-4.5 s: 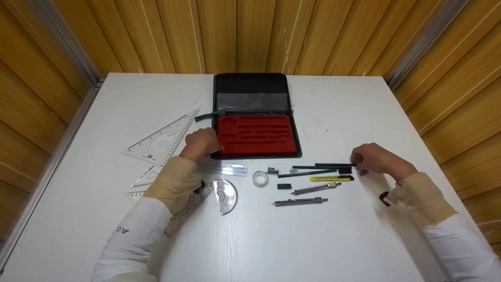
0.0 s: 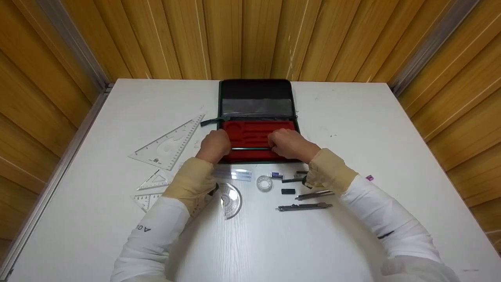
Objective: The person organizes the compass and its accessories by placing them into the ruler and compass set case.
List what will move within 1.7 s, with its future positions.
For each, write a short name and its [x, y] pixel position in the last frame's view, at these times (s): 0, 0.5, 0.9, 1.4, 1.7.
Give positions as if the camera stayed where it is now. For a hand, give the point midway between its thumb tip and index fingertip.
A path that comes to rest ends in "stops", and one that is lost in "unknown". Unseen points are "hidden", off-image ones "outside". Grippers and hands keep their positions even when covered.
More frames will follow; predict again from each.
right hand: [279, 150] [280, 151] [302, 153] [328, 166] [326, 170]

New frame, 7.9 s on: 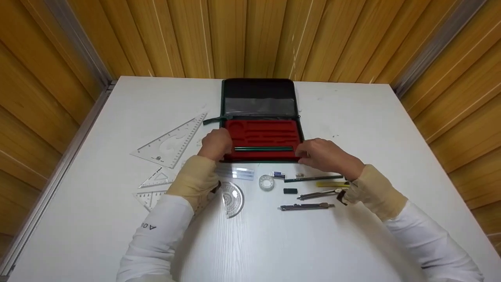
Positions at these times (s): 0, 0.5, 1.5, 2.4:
dark green pencil: [313, 179] [313, 179] [308, 180] [312, 168]
right hand: [302, 163] [317, 177] [316, 183] [319, 173]

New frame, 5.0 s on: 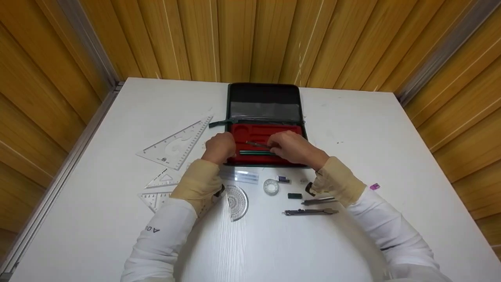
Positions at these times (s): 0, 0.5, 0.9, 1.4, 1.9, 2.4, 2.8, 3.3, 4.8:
dark green pencil: [268, 146] [263, 154] [263, 155] [265, 155] [270, 157] stops
small eraser with blue sleeve: [283, 179] [283, 179] [283, 179] [283, 179] [283, 179] [283, 179] [283, 179] [282, 177] [269, 144]
right hand: [273, 152] [271, 157] [271, 157] [272, 157] [273, 157] [281, 165] [281, 177] [283, 182] [274, 148]

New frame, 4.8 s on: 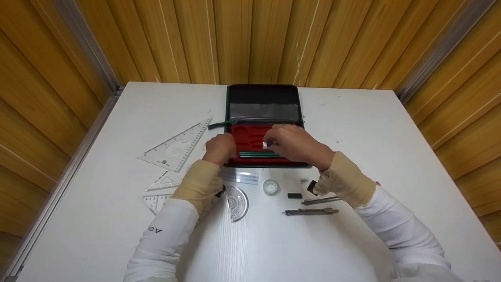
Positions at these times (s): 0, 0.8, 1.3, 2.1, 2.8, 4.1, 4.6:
small eraser with blue sleeve: [268, 144] [244, 139] [241, 144] stops
right hand: [272, 148] [250, 142] [247, 146] [244, 147] [254, 162] [271, 197] [270, 200]

